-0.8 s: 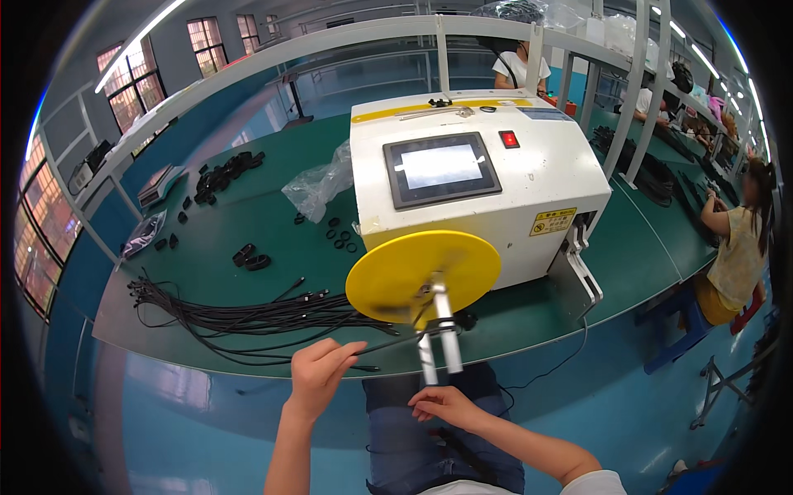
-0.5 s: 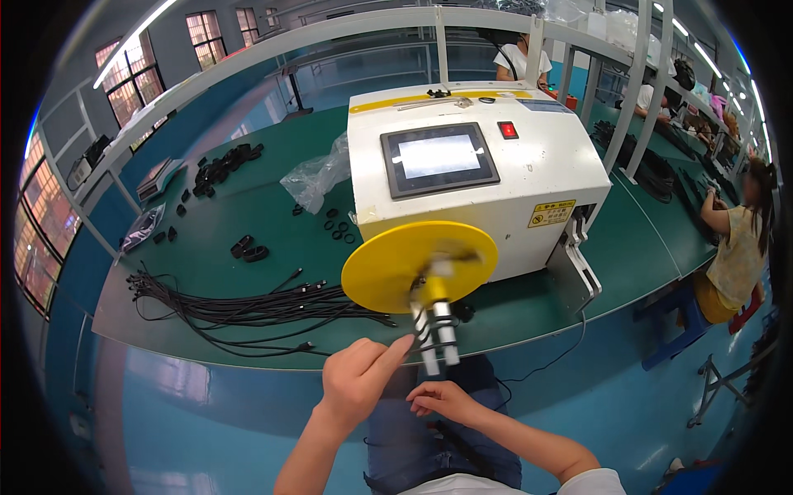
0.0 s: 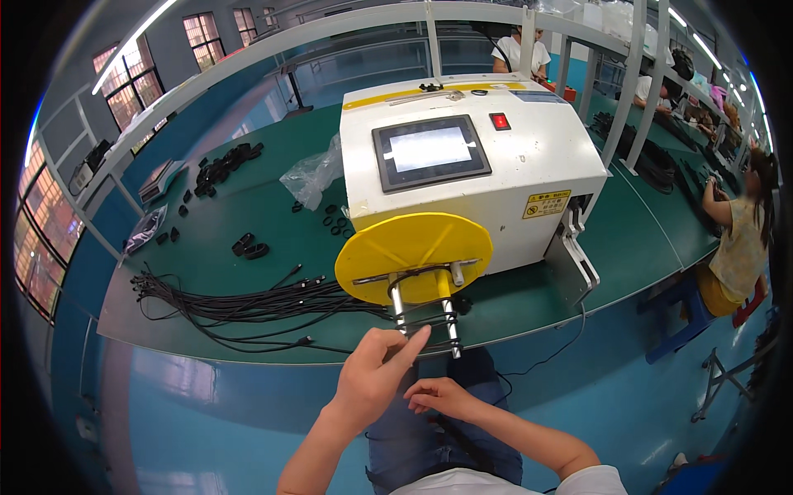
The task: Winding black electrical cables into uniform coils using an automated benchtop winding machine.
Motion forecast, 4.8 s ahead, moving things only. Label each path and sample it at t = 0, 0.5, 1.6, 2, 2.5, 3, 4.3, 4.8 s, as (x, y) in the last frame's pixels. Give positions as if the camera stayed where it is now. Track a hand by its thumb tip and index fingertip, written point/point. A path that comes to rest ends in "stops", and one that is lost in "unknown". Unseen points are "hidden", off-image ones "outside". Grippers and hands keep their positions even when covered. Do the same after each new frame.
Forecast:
left hand: (408, 358)/(423, 336) (408, 368)/(412, 360) (411, 361)/(403, 347) (414, 360)/(404, 345) (407, 351)/(408, 335) (405, 329)/(432, 330) (409, 329)/(428, 319) (407, 330)/(426, 318)
right hand: (411, 398)/(404, 398) (455, 366)/(435, 357) (464, 338)/(469, 334) (459, 337)/(466, 321) (440, 346)/(438, 334) (446, 347)/(437, 336) (457, 335)/(443, 325) (467, 336)/(464, 327)

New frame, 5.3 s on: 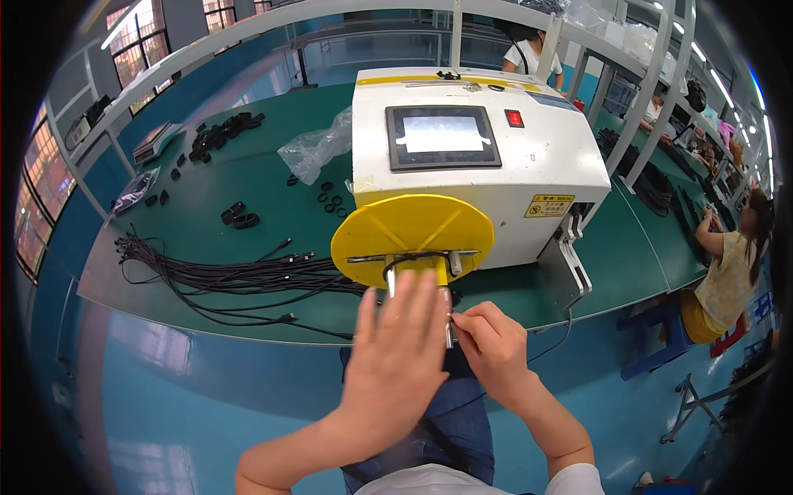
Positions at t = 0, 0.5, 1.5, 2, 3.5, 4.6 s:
black electrical cable: (446, 309) (438, 312) (431, 308) (431, 309) (407, 387) (409, 392)
left hand: (427, 355)/(423, 289) (414, 314)/(419, 268) (413, 328)/(417, 263) (411, 319)/(419, 276) (426, 411)/(429, 385) (420, 406)/(408, 384)
right hand: (459, 329)/(458, 320) (456, 330)/(454, 318) (433, 283)/(433, 277) (434, 312)/(432, 297) (451, 389)/(441, 374) (424, 390)/(415, 367)

